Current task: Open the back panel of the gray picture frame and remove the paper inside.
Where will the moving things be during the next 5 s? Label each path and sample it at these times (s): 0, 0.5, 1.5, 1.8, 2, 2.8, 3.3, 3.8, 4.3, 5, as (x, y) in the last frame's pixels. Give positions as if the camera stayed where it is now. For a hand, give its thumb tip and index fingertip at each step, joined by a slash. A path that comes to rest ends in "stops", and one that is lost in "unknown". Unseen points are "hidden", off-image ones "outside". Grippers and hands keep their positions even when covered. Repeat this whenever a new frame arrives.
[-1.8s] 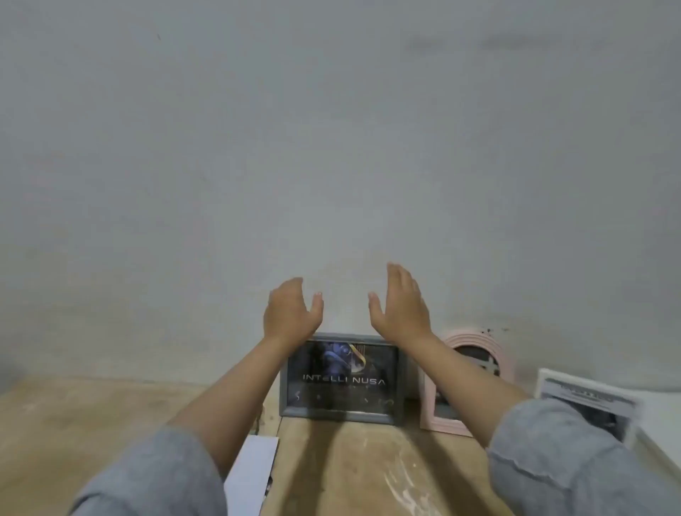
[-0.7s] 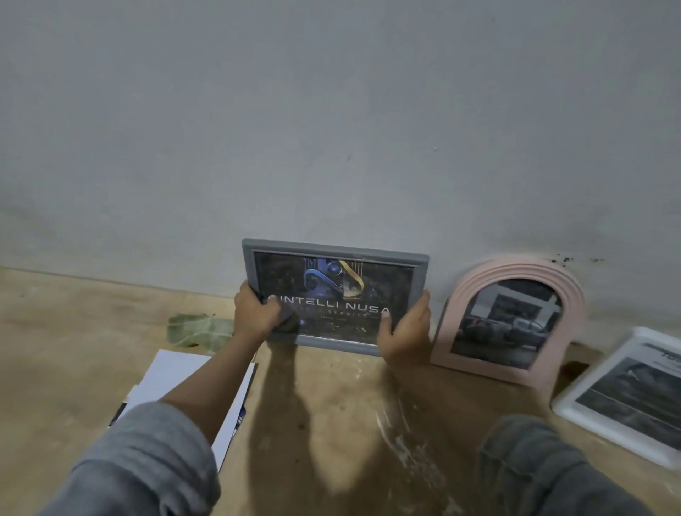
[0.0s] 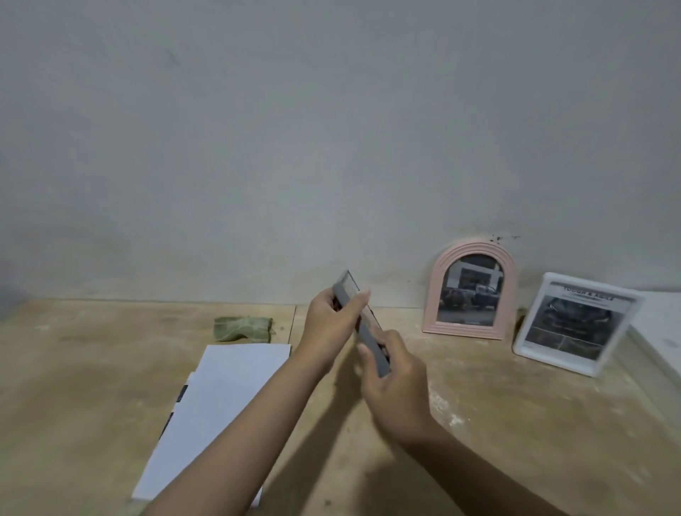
gray picture frame: (360, 322) (351, 394) (412, 419) stops
brown back panel: (365, 314) (353, 390) (411, 420) (408, 425) (408, 417) stops
left hand: (364, 288)/(365, 299) (282, 317)/(303, 329) (371, 413)/(348, 404) (384, 429)/(337, 397) (402, 439)/(364, 402) (455, 486)/(488, 471) (436, 472)/(470, 466) (437, 474)/(469, 471) (441, 470)/(461, 469) (439, 490)/(457, 481)
right hand: (362, 348)/(366, 332) (437, 368)/(452, 360) (477, 422)/(473, 402) (469, 439)/(478, 413) (489, 442)/(493, 415) (503, 459)/(495, 423) (506, 458)/(493, 426) (508, 459)/(489, 423) (502, 461)/(490, 434) (511, 459)/(490, 422)

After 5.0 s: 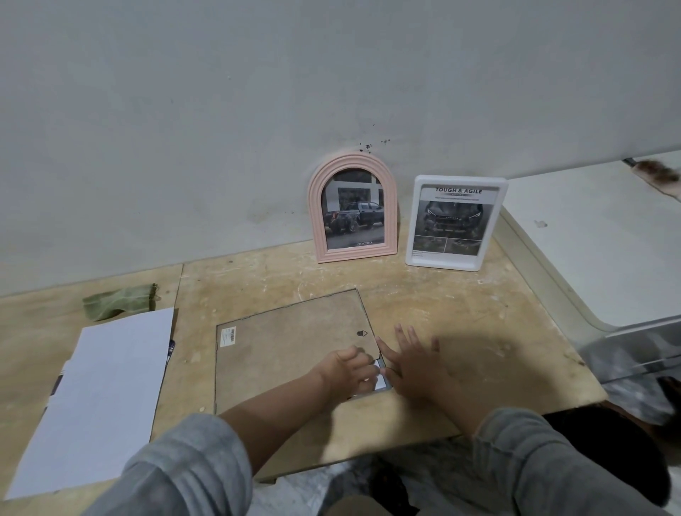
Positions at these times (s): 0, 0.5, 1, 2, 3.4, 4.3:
brown back panel: (298, 351) (299, 352) (301, 356) (294, 356) (294, 350) (283, 339)
left hand: (325, 408)/(345, 394) (330, 398)/(339, 390) (310, 407)/(278, 347) (267, 424)/(220, 380) (264, 421)/(226, 389) (238, 398)/(212, 374)
right hand: (384, 366)/(376, 334) (381, 365)/(379, 336) (389, 371)/(392, 373) (352, 385)/(365, 387) (343, 381)/(355, 389) (339, 367)/(363, 335)

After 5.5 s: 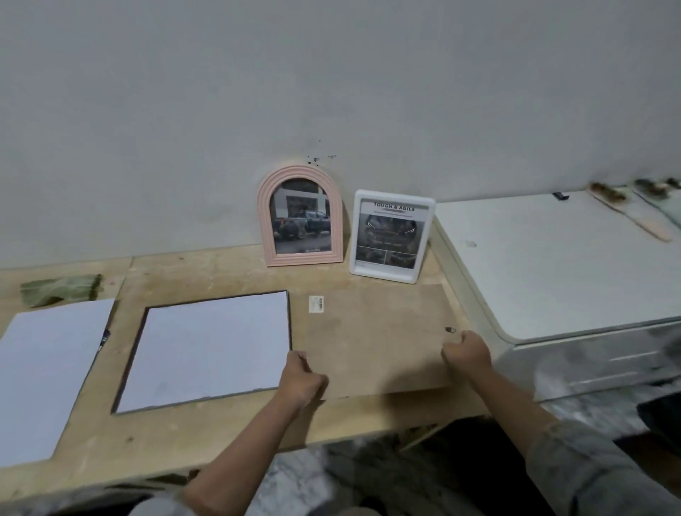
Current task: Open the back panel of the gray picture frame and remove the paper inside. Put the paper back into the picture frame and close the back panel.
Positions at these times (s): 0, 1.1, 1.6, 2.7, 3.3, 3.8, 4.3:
paper with dark logo print and white back: (210, 350) (210, 350) (210, 350) (181, 333) outside outside outside
left hand: (324, 386)/(311, 367) (261, 340)/(258, 331) (171, 338)/(149, 311) (114, 329)/(100, 343) outside outside outside
right hand: (445, 348)/(456, 343) (329, 333)/(334, 306) (249, 326)/(269, 298) (262, 315)/(264, 309) (89, 238)/(90, 230) outside outside

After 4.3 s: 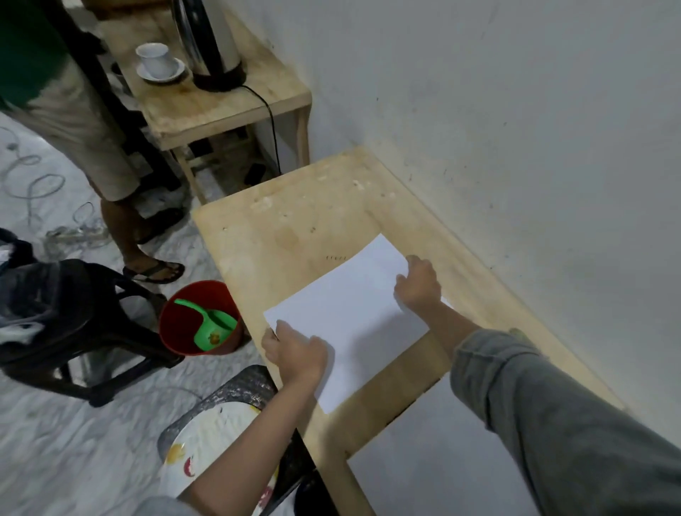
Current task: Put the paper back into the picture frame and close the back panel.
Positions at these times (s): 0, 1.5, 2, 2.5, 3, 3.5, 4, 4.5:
paper with dark logo print and white back: (352, 317) (365, 328) stops
white paper with blue logo: (447, 463) (448, 470) (540, 498) outside outside outside outside outside
left hand: (311, 337)/(280, 325) (386, 492)/(349, 463) (442, 450)/(445, 479) outside outside outside outside outside
right hand: (402, 275)/(408, 263) (525, 440)/(541, 418) outside outside outside outside outside outside

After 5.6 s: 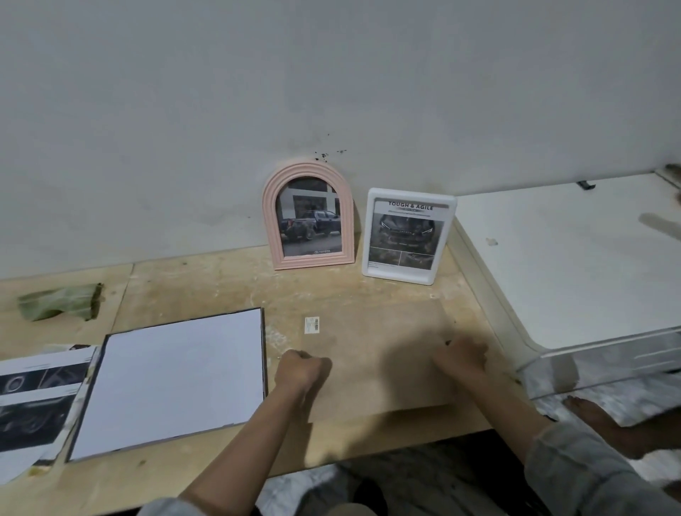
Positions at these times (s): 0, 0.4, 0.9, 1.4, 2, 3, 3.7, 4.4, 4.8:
brown back panel: (378, 359) (288, 351) (163, 382) (164, 380) (172, 375) (177, 373) (170, 375) stops
left hand: (325, 361)/(317, 364) (223, 357)/(214, 360) (88, 393)/(84, 398) (100, 395)/(95, 398) (130, 410)/(101, 387) (128, 431)/(99, 382) (113, 439)/(100, 384) (115, 438)/(103, 382) (101, 440)/(102, 380)
right hand: (433, 343)/(458, 342) (338, 344)/(360, 339) (214, 370)/(239, 361) (218, 372)/(242, 369) (186, 415)/(243, 356) (213, 419)/(240, 361) (177, 417)/(235, 350) (156, 431)/(210, 352) (166, 424)/(205, 352)

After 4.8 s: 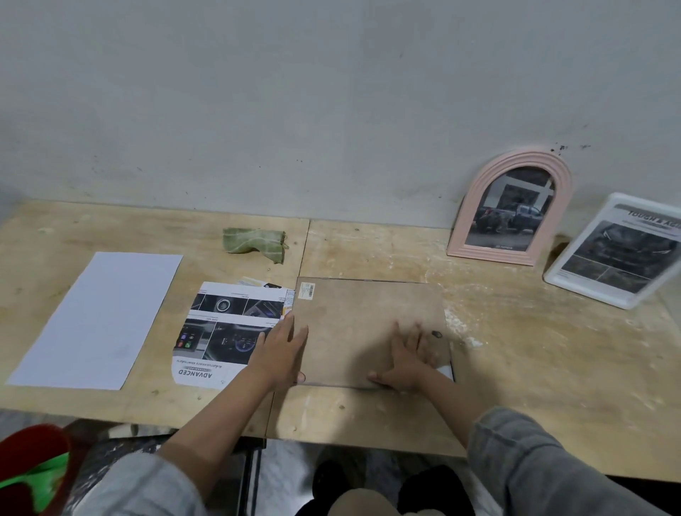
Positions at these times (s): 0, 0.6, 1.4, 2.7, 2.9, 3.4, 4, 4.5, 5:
gray picture frame: (368, 332) (368, 332) (368, 332) (368, 332) (368, 329) (381, 310) (407, 202) (383, 268) (281, 305)
brown back panel: (368, 332) (372, 329) (373, 328) (370, 329) (369, 328) (382, 310) hidden hidden hidden
white paper with blue logo: hidden hidden hidden hidden hidden hidden (405, 200) (388, 265) (281, 303)
left hand: (306, 376)/(305, 321) (305, 365)/(311, 309) (363, 355)/(365, 286) (341, 359)/(305, 330) (334, 357)/(307, 331) (322, 311)/(313, 304) (406, 243)/(411, 199) (308, 251)/(284, 265) (186, 320)/(207, 327)
right hand: (366, 379)/(396, 320) (392, 354)/(419, 298) (438, 343)/(424, 290) (436, 352)/(436, 328) (430, 373)/(438, 330) (443, 324)/(452, 330) (421, 173)/(424, 203) (469, 226)/(466, 232) (352, 249)/(349, 259)

